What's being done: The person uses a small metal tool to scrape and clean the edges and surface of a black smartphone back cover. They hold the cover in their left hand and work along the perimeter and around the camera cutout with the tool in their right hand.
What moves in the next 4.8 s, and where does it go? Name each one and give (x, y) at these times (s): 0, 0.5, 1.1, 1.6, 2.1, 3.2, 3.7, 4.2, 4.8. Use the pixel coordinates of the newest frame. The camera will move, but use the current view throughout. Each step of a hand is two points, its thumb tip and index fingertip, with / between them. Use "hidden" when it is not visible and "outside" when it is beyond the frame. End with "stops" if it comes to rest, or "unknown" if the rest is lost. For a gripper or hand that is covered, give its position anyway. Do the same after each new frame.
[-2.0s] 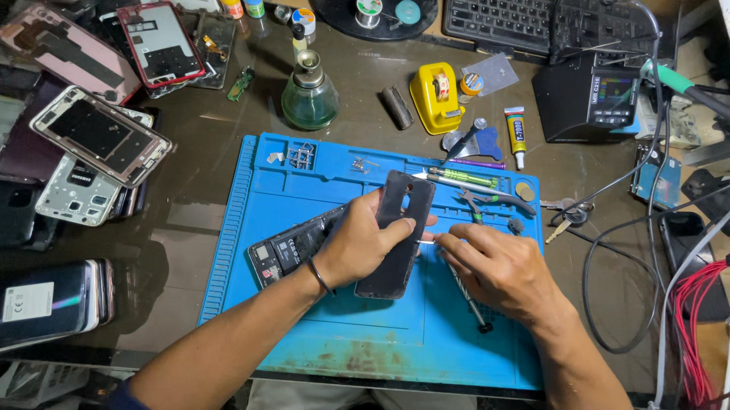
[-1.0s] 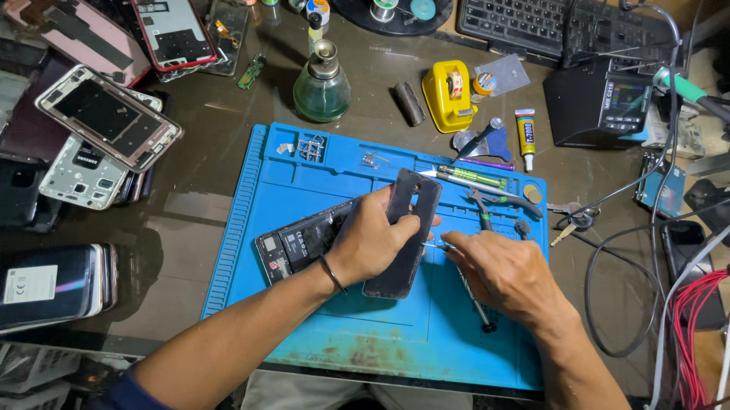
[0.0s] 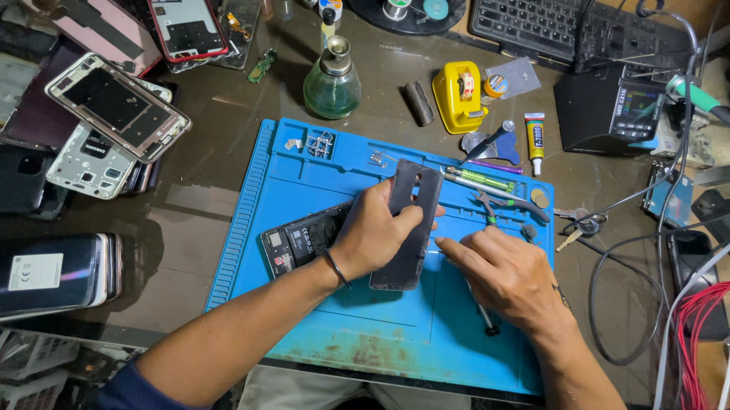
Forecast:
small thin metal scraping tool: (439, 253) (437, 246) (444, 241) (434, 250) (440, 238) (438, 246) (437, 257) (435, 249) (446, 239)
left hand: (428, 209)/(434, 214) (422, 213)/(431, 217) (421, 207)/(430, 213) (422, 211)/(432, 217) (427, 221)/(439, 211) (432, 222)/(432, 197) (434, 216)/(431, 186) (422, 214)/(421, 180) (427, 216)/(424, 197)
right hand: (461, 249)/(444, 245) (468, 250)/(442, 243) (455, 247)/(445, 235) (464, 252)/(445, 251) (468, 245)/(446, 239) (461, 248)/(447, 246) (453, 253)/(446, 253) (461, 249)/(442, 242) (466, 241)/(451, 228)

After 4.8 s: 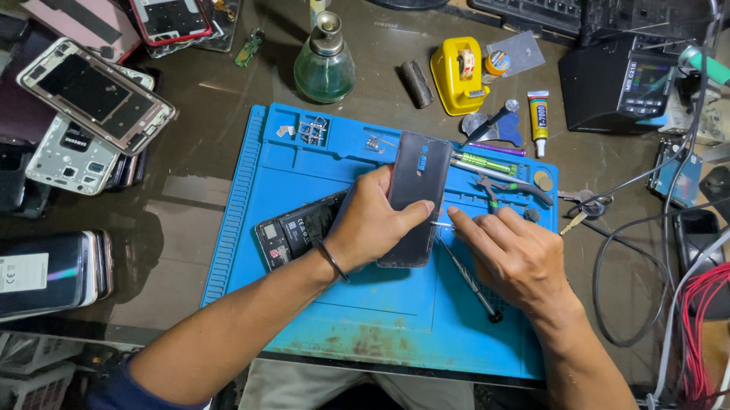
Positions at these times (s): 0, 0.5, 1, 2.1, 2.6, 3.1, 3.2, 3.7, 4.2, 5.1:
black smartphone back cover: (413, 200) (421, 197) (427, 195) (425, 198) (421, 196) (424, 197) (423, 197) (422, 195) (414, 200) (411, 200)
left hand: (426, 202)/(423, 182) (447, 198)/(451, 183) (435, 194)/(446, 195) (432, 188)/(445, 196) (432, 184)/(444, 190) (435, 187)/(449, 190) (438, 185)/(451, 187) (438, 184)/(448, 177) (433, 187)/(441, 181) (428, 182)/(435, 170)
right hand: (467, 227)/(451, 214) (484, 224)/(464, 215) (484, 226)/(458, 217) (476, 230)/(457, 221) (474, 229)/(453, 223) (478, 226)/(455, 220) (480, 229)/(455, 223) (471, 225)/(454, 214) (471, 234)/(453, 230) (466, 237)/(450, 232)

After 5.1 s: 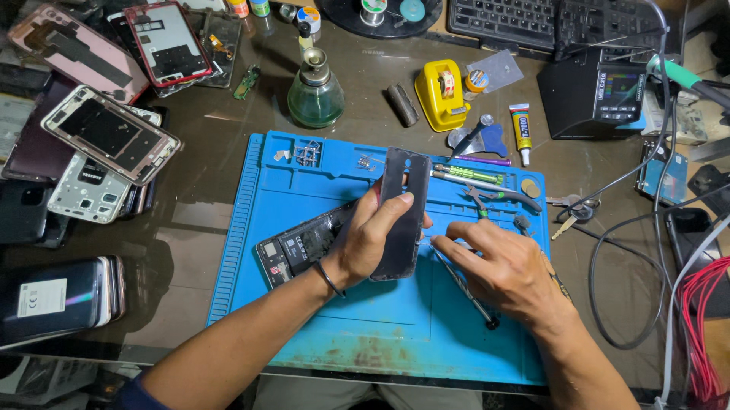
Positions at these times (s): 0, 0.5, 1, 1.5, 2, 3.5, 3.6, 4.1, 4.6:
black smartphone back cover: (400, 213) (401, 213) (400, 213) (399, 211) (399, 213) (397, 204) (398, 199) (402, 179) (410, 178)
small thin metal scraping tool: (429, 244) (430, 250) (431, 248) (429, 242) (427, 247) (433, 249) (432, 238) (441, 223) (437, 229)
left hand: (414, 195)/(423, 184) (414, 194)/(424, 187) (415, 192)/(421, 196) (422, 191)/(420, 202) (416, 192)/(422, 195) (418, 197)/(425, 192) (423, 211)/(431, 186) (419, 200)/(411, 165) (413, 195)/(409, 153)
right hand: (454, 246)/(438, 241) (451, 249)/(436, 244) (457, 247)/(437, 239) (455, 245)/(431, 234) (452, 245)/(436, 244) (449, 250)/(435, 245) (455, 242)/(439, 237) (477, 232)/(448, 217) (467, 231)/(445, 219)

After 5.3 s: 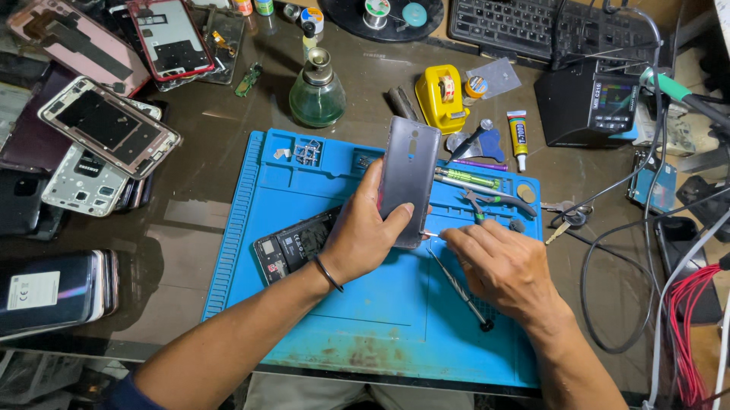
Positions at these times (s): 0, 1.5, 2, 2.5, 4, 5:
black smartphone back cover: (407, 182) (404, 167) (401, 165) (399, 159) stops
left hand: (420, 206)/(412, 156) (426, 210)/(402, 145) (416, 205)/(403, 146) (415, 201)/(404, 148) (414, 201)/(402, 144) (412, 198)/(391, 136)
right hand: (460, 241)/(441, 229) (470, 236)/(444, 229) (451, 240)/(440, 230) (439, 242)/(434, 238) (469, 231)/(447, 221) (457, 232)/(444, 226)

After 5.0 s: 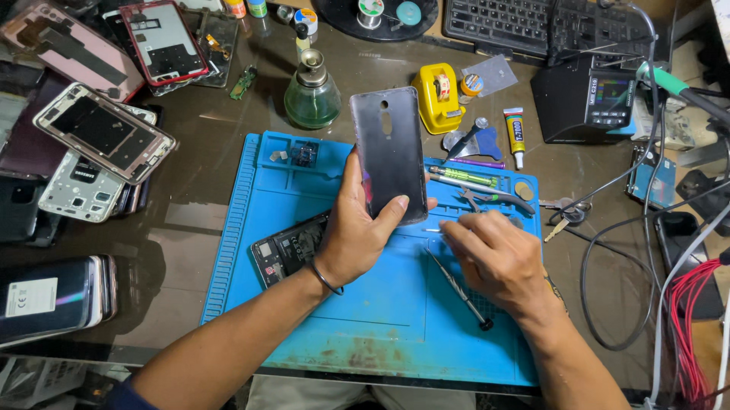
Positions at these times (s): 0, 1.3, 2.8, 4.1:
black smartphone back cover: (389, 156) (390, 158) (419, 195) (439, 220)
small thin metal scraping tool: (437, 230) (443, 217) (570, 191) (534, 209)
left hand: (407, 198)/(386, 136) (416, 212)/(372, 135) (421, 219)/(425, 179) (438, 249)/(448, 211)
right hand: (454, 230)/(441, 225) (461, 225)/(453, 219) (579, 193)/(552, 196) (548, 203)/(536, 199)

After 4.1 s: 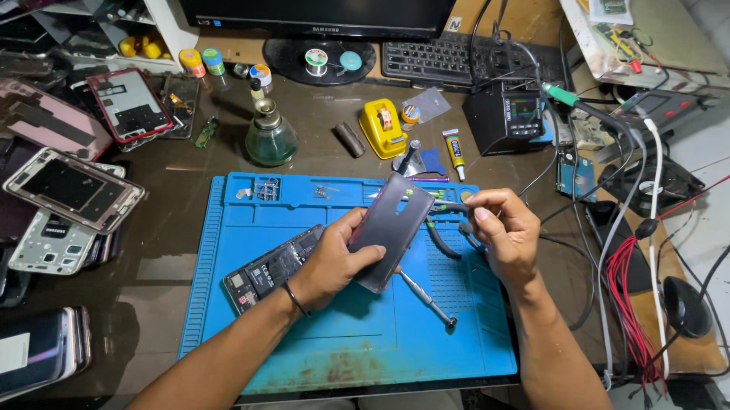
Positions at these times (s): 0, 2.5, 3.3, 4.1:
black smartphone back cover: (389, 231) (389, 283) (377, 280) (366, 264)
small thin metal scraping tool: (469, 212) hidden hidden (423, 287)
left hand: (391, 257)/(396, 223) (390, 250)/(400, 230) (345, 238)/(375, 222) (373, 275)/(395, 274)
right hand: (478, 205)/(470, 203) outside/(528, 365) (411, 321)/(409, 319) (438, 293)/(427, 276)

